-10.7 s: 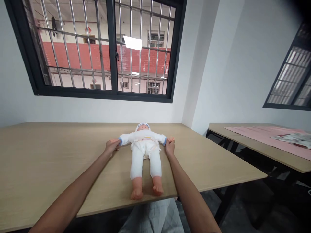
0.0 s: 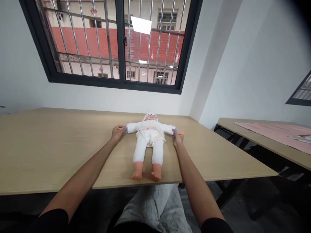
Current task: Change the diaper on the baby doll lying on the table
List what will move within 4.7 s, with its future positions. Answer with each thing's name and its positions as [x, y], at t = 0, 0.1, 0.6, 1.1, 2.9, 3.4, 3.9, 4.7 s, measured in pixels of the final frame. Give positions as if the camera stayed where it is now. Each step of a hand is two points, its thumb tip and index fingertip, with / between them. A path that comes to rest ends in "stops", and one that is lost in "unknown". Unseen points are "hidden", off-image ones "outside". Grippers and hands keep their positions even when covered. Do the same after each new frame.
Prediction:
left hand: [127, 129]/[125, 127] [128, 129]/[125, 128] [129, 129]/[127, 129] [132, 132]/[129, 132] [127, 128]/[126, 130] [128, 129]/[127, 131] [127, 129]/[125, 130] [133, 128]/[133, 131]
right hand: [173, 129]/[176, 131] [173, 129]/[176, 131] [173, 129]/[176, 131] [173, 129]/[175, 131] [174, 128]/[173, 129] [169, 129]/[168, 128] stops

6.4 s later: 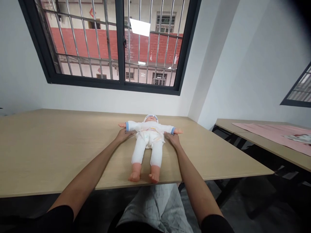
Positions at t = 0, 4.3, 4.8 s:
left hand: [135, 133]/[134, 131] [170, 132]/[174, 133] [149, 129]/[149, 129]

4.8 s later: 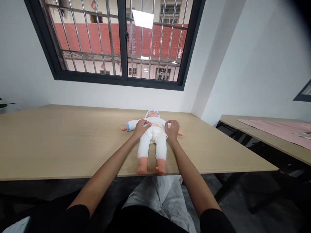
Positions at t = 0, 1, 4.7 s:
white diaper: [155, 133] [154, 132] [168, 208]
left hand: [151, 124]/[151, 124] [150, 124]/[150, 124] [170, 223]/[170, 226]
right hand: [167, 122]/[167, 123] [162, 125]/[159, 120] unknown

